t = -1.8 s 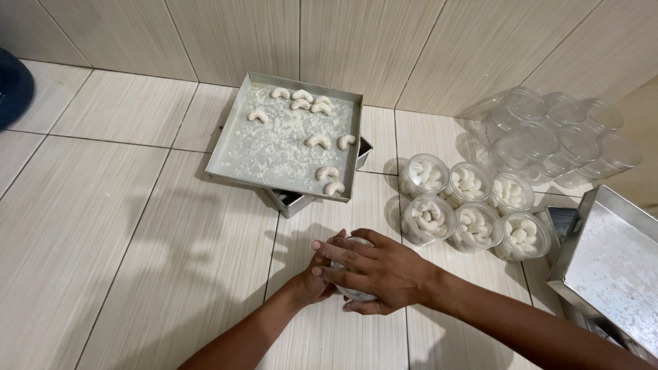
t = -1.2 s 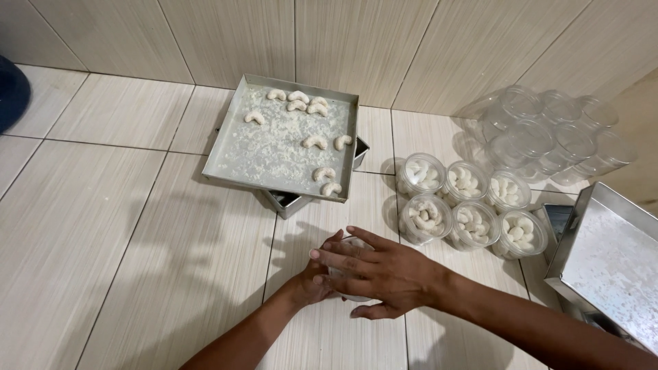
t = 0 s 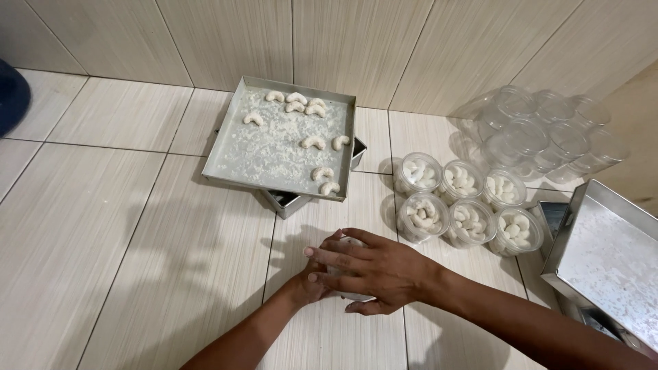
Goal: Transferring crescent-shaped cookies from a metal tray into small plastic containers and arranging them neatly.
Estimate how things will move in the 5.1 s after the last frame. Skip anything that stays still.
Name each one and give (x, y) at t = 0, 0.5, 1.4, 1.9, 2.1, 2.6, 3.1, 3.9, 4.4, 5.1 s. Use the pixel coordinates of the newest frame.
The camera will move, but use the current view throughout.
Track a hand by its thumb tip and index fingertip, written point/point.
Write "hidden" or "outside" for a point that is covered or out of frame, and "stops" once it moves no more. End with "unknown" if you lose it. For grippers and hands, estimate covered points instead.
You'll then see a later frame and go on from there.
lidded clear container of cookies: (347, 269) (345, 273) (374, 272) (479, 278) (507, 279) (508, 278) (512, 278) (518, 281) stops
clear plastic container: (514, 143) (514, 143) (514, 143) (514, 143) (514, 143) (514, 143) (514, 143) (514, 143) (516, 144) (481, 158)
clear round plastic lid: (526, 136) (526, 136) (526, 136) (526, 136) (526, 136) (526, 136) (526, 136) (526, 136) (528, 136) (493, 153)
right hand: (344, 307)/(311, 278) (328, 297)/(310, 261) (360, 300)/(370, 224) (452, 300)/(484, 236) (480, 294)/(512, 235) (487, 292)/(515, 241) (491, 292)/(517, 240) (507, 135)/(556, 87) (491, 143)/(528, 96) (448, 181)/(500, 93)

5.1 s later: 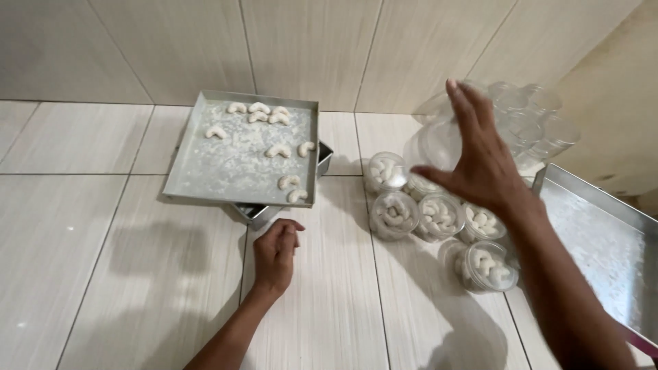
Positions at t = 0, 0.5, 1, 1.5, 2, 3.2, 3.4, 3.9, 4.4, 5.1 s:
clear plastic container: (438, 149) (322, 245) (312, 257) (315, 258) (312, 267) (317, 267) (315, 267) (318, 257) (318, 271) (319, 258)
clear round plastic lid: (448, 143) (328, 241) (317, 255) (320, 255) (316, 264) (322, 268) (320, 267) (321, 255) (323, 271) (323, 256)
left hand: (291, 227)/(304, 234) (295, 216)/(334, 227) (292, 210)/(331, 223) (269, 258)/(301, 266) (265, 272)/(296, 280) (309, 220)/(339, 231) (308, 220)/(338, 231) (307, 224)/(336, 236) (308, 224)/(342, 233) (305, 224)/(336, 236)
right hand: (410, 173)/(448, 85) (314, 278)/(306, 197) (295, 289)/(293, 218) (294, 268)/(307, 212) (295, 287)/(284, 234) (333, 301)/(292, 247) (326, 302)/(293, 242) (309, 289)/(324, 208) (325, 304)/(292, 245) (312, 292)/(315, 213)

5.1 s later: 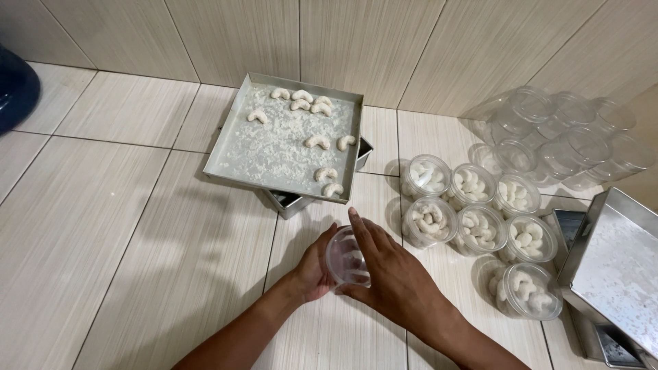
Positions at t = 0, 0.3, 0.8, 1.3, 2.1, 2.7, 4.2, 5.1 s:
clear plastic container: (347, 258) (349, 273) (349, 258) (350, 270) (348, 260) (352, 257) (347, 248) (349, 248)
clear round plastic lid: (353, 257) (353, 274) (353, 257) (354, 272) (353, 260) (355, 256) (435, 312) (452, 293)
left hand: (337, 221)/(367, 238) (340, 220)/(375, 240) (335, 221)/(368, 234) (342, 227)/(374, 243) (340, 222)/(372, 241) (336, 220)/(371, 237) (328, 217)/(360, 228) (328, 215)/(361, 225)
right hand: (338, 291)/(350, 212) (362, 309)/(334, 239) (336, 293)/(360, 209) (362, 304)/(336, 236) (345, 293)/(353, 212) (343, 293)/(362, 204) (422, 345)/(434, 264) (439, 313)/(457, 257)

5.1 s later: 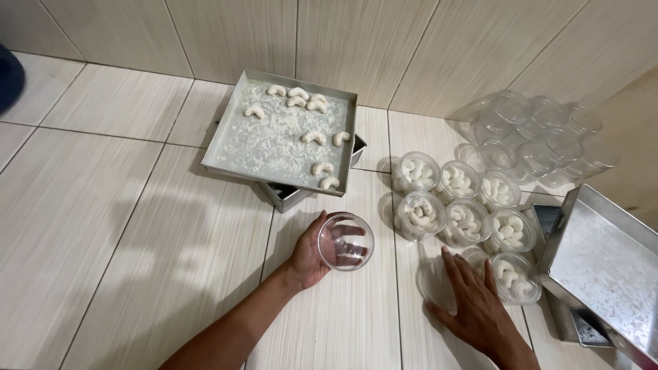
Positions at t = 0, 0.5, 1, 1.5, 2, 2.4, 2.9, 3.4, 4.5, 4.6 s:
clear round plastic lid: (441, 285) (477, 344) (531, 348) (531, 337) stops
white crescent cookie: (314, 137) (314, 137) (314, 137) (314, 137) (314, 137) (314, 137) (314, 137) (314, 137) (324, 137) (333, 141)
left hand: (325, 210)/(356, 220) (327, 210)/(357, 220) (327, 209)/(355, 218) (327, 208)/(355, 208) (319, 207)/(341, 207) (326, 215)/(330, 232) (331, 247)/(320, 238) (327, 243)/(313, 244) (324, 234)/(320, 222) (323, 233)/(318, 222)
right hand: (429, 304)/(446, 250) (473, 347)/(483, 314) (508, 354)/(562, 323) (459, 280)/(465, 248) (365, 221)/(363, 189) (379, 223)/(376, 195) (369, 229)/(359, 203) (365, 228)/(359, 203) (330, 143)/(330, 134) (337, 147)/(338, 137)

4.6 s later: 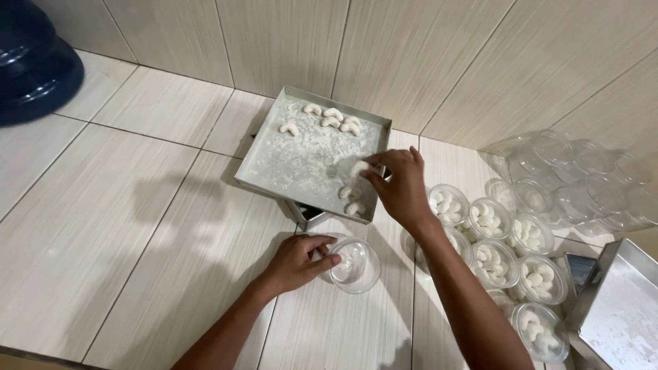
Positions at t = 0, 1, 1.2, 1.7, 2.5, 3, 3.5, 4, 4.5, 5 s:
white crescent cookie: (360, 168) (374, 239) (368, 250) hidden hidden hidden (342, 268) stops
right hand: (363, 174)/(365, 164) (368, 248)/(357, 236) (364, 257)/(355, 244) (347, 271)/(346, 269) (347, 262)/(347, 266) (358, 264)/(351, 268) (372, 265)/(366, 259) (367, 262)/(362, 256) (364, 224)/(364, 207) (350, 136)/(350, 119)

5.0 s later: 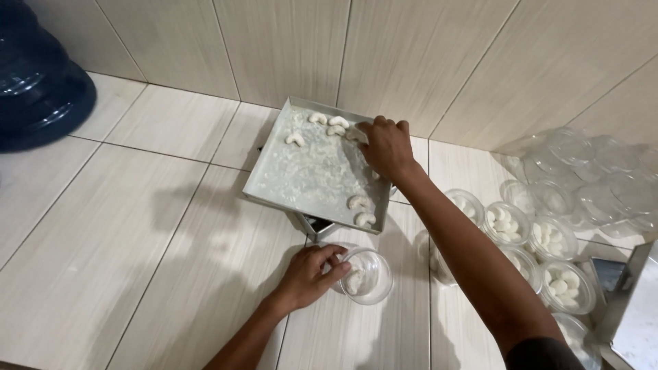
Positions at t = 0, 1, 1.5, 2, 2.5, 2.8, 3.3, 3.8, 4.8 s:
white crescent cookie: (357, 138) (362, 151) (357, 161) (380, 178) hidden hidden hidden hidden hidden
right hand: (358, 144)/(358, 127) (358, 152)/(356, 147) (366, 162)/(356, 155) (382, 191)/(386, 178) (369, 271)/(368, 264) (363, 264)/(362, 269) (369, 269)/(360, 273) (368, 281)/(359, 277) (371, 275)/(359, 275)

